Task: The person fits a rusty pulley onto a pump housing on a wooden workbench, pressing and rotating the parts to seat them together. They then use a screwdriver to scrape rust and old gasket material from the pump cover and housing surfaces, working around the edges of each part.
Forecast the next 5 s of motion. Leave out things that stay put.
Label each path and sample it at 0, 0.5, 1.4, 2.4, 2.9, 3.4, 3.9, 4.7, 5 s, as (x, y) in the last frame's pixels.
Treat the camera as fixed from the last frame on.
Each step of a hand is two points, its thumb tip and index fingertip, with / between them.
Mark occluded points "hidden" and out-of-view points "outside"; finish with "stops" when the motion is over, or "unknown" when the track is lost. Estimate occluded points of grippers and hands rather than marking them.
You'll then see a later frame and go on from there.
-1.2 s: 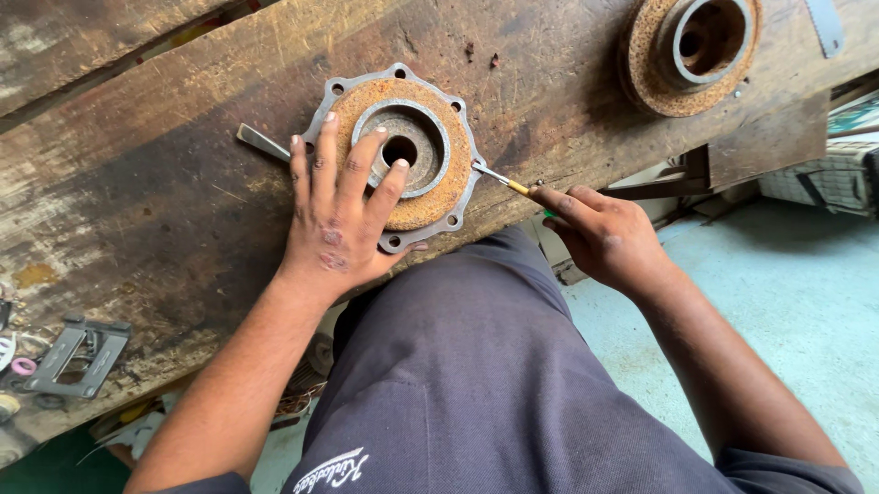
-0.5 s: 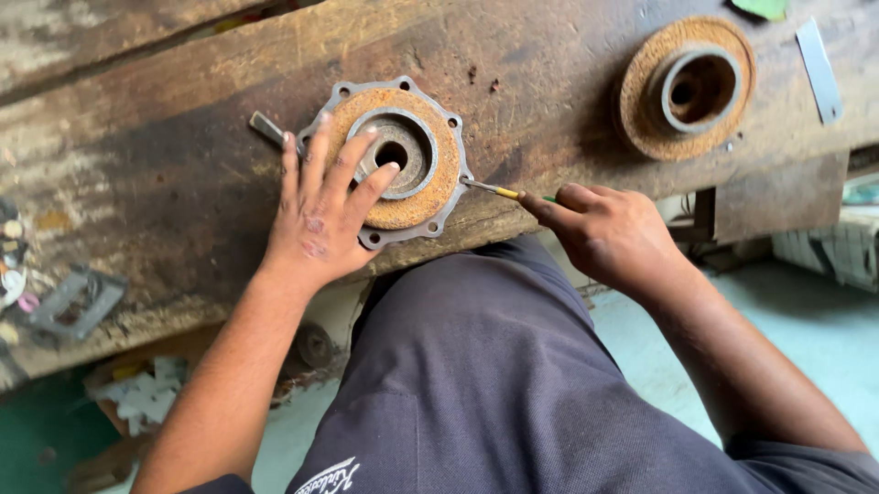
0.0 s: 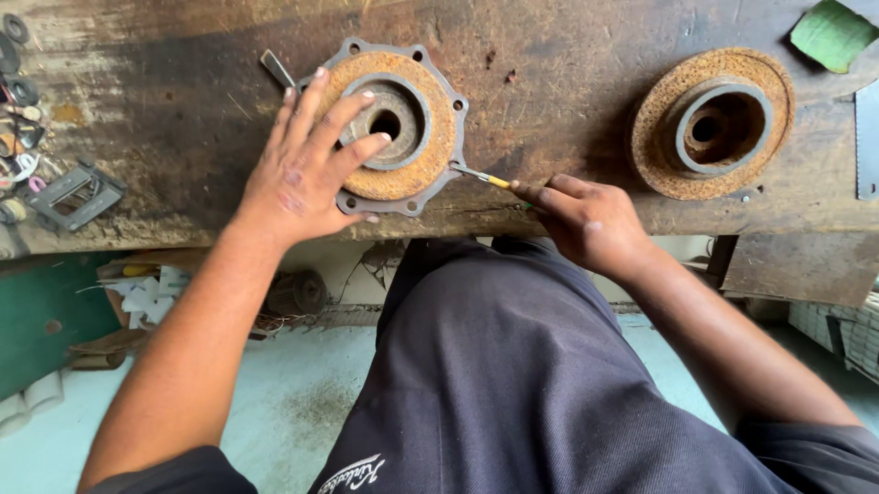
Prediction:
yellow and green screwdriver: (500, 182) (508, 179) (489, 182) (481, 204) (471, 210) (469, 205) (472, 220) (493, 225) (482, 220)
left hand: (368, 222)/(383, 138) (357, 223)/(374, 127) (388, 203)/(342, 99) (370, 206)/(338, 100) (378, 207)/(341, 95) (398, 203)/(334, 96) (386, 189)/(368, 82) stops
right hand: (541, 216)/(515, 187) (549, 209)/(525, 183) (542, 201)/(509, 176) (522, 239)/(492, 202) (497, 256)/(489, 227) (472, 251)/(476, 215) (481, 263)/(480, 230) (506, 263)/(505, 233) (500, 258)/(489, 226)

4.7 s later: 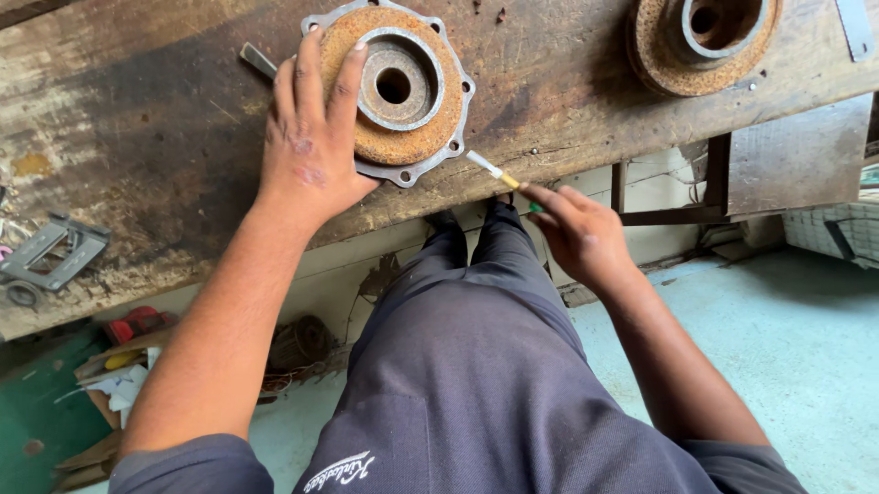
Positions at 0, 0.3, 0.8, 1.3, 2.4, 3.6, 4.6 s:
yellow and green screwdriver: (510, 181) (502, 169) (500, 163) (483, 178) (553, 227) (481, 181) (486, 179)
left hand: (397, 168)/(355, 46) (394, 171)/(359, 46) (403, 168)/(362, 46) (397, 177)/(354, 51) (407, 194)/(374, 42) (379, 172)/(351, 61) (371, 176)/(351, 55)
right hand: (532, 217)/(525, 184) (529, 205)/(512, 173) (533, 195)/(511, 164) (510, 210)/(497, 185) (572, 257)/(570, 230) (503, 228)/(492, 190) (509, 223)/(500, 189)

